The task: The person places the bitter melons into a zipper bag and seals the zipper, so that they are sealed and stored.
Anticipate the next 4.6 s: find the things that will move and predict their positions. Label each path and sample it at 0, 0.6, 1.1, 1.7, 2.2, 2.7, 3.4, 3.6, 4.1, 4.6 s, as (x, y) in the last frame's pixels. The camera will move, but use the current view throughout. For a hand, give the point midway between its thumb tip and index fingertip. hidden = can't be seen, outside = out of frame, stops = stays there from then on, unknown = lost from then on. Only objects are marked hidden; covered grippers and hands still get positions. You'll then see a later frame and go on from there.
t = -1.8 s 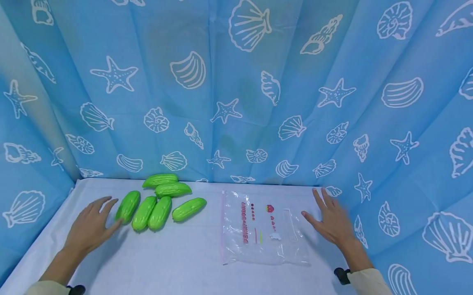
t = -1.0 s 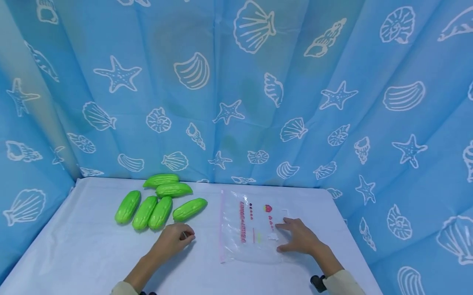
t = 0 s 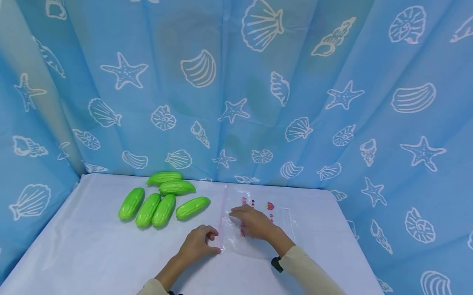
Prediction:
left hand: (224, 239) (224, 239) (225, 232) (226, 227) (228, 229) (229, 233) (229, 232) (229, 232) (231, 230) (232, 228)
right hand: (238, 219) (227, 220) (230, 218) (234, 214) (235, 216) (237, 217) (242, 214) (244, 216) (239, 214) (235, 209)

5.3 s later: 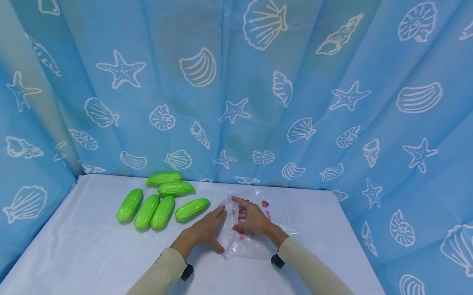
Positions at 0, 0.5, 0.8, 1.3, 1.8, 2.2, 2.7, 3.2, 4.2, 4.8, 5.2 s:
clear zipper bag with red print: (258, 225) (257, 227) (256, 232) (255, 233) (255, 233) (255, 234) (255, 236) stops
right hand: (235, 209) (234, 211) (231, 221) (234, 229) (233, 230) (235, 232) (242, 236) (244, 237) (244, 238) (247, 230) (247, 228)

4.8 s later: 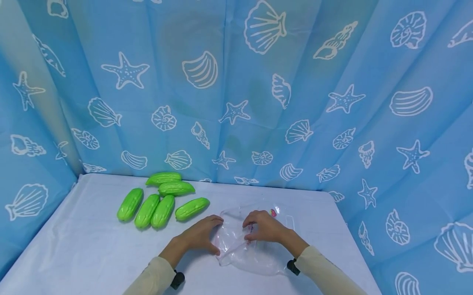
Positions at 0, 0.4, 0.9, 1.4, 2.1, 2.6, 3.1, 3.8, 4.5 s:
green bitter melon: (192, 208) (192, 208) (192, 208) (192, 208) (194, 208) (195, 207) (203, 210) (217, 226) (228, 232)
left hand: (228, 233) (227, 232) (221, 219) (191, 197) (201, 205) (202, 204) (210, 205) (221, 218) (231, 225)

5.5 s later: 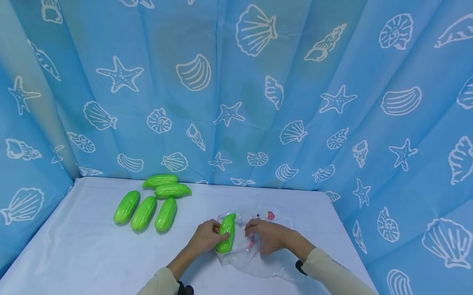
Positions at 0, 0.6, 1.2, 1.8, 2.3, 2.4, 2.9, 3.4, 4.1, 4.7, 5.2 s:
green bitter melon: (225, 234) (226, 234) (230, 236) (233, 239) (229, 238) (229, 235) (226, 232) (226, 238) (226, 237) (226, 234) (226, 232)
left hand: (229, 228) (230, 228) (234, 229) (237, 233) (238, 224) (236, 220) (234, 220) (233, 227) (236, 226) (232, 227) (232, 222)
right hand: (254, 240) (259, 238) (258, 236) (258, 234) (258, 228) (257, 226) (254, 226) stops

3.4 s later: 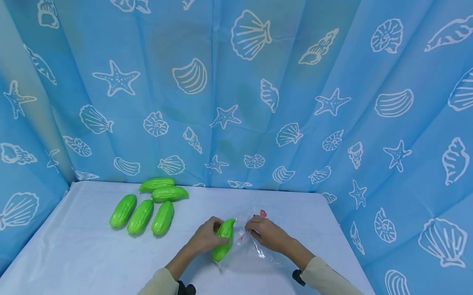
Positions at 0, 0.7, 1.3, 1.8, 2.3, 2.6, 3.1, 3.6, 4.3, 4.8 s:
green bitter melon: (223, 240) (223, 240) (223, 237) (223, 234) (225, 234) (228, 231) (230, 228) (237, 228) (248, 235) (250, 234)
left hand: (231, 229) (233, 228) (229, 229) (229, 224) (229, 225) (230, 224) (234, 222) (238, 225) (241, 226) unknown

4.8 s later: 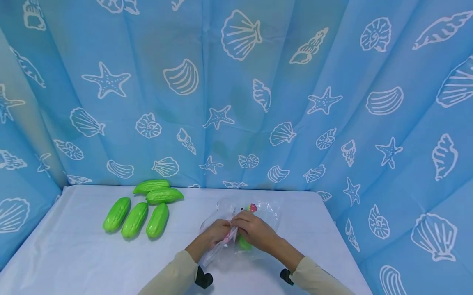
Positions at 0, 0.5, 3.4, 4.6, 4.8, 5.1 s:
green bitter melon: (245, 234) (247, 233) (262, 224) (270, 224) (270, 224) (270, 229)
right hand: (237, 225) (239, 225) (261, 222) (270, 218) stops

